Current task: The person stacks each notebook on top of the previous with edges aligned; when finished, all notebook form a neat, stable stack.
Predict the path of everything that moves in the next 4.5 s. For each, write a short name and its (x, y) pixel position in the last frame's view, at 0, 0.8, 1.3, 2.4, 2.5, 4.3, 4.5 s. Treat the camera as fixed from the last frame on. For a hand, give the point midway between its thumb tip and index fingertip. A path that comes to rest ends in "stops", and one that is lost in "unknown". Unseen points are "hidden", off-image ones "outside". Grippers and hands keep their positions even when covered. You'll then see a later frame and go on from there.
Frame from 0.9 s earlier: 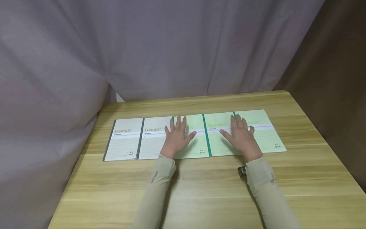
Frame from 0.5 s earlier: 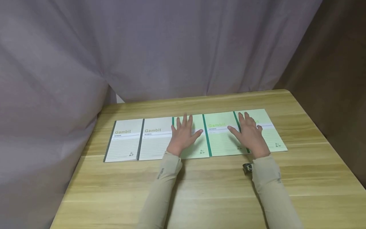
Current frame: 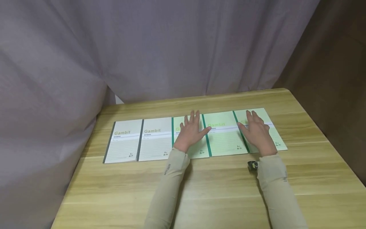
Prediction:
light green notebook: (260, 129) (260, 129) (260, 129) (260, 129) (260, 129) (264, 135) (266, 135)
left hand: (210, 119) (225, 121) (231, 123) (248, 131) (249, 131) (250, 136) (250, 136)
right hand: (248, 116) (267, 114) (271, 118) (280, 128) (280, 128) (289, 142) (290, 141)

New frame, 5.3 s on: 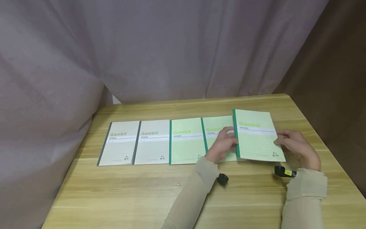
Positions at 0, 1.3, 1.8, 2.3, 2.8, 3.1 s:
light green notebook: (258, 135) (246, 129) (237, 127) (228, 126) (219, 128) hidden
left hand: (243, 134) (230, 126) (222, 125) (213, 125) (205, 129) unknown
right hand: (279, 137) (267, 129) (258, 128) (250, 128) (241, 130) unknown

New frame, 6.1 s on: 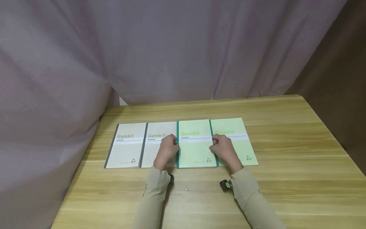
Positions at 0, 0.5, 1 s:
right hand: (217, 144) (222, 138) unknown

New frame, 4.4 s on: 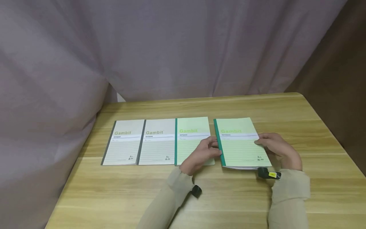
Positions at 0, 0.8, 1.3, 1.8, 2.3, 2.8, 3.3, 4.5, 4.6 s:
light green notebook: (241, 142) (234, 137) (227, 134) (216, 132) (209, 132) (203, 133) (199, 135) (194, 140) (194, 140)
left hand: (227, 145) (220, 139) (213, 136) (203, 133) (196, 133) (191, 133) (186, 136) (182, 140) (182, 141)
right hand: (258, 140) (256, 134) (250, 132) (240, 130) (233, 130) (227, 132) (222, 133) (216, 138) (217, 138)

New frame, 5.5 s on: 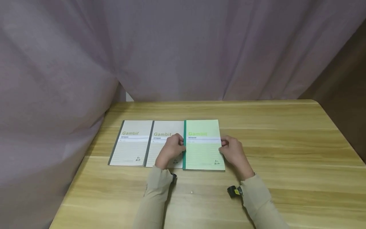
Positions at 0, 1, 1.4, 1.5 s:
left hand: (190, 143) (183, 137) (174, 135) (171, 134)
right hand: (226, 143) (222, 135) (207, 134) (204, 133)

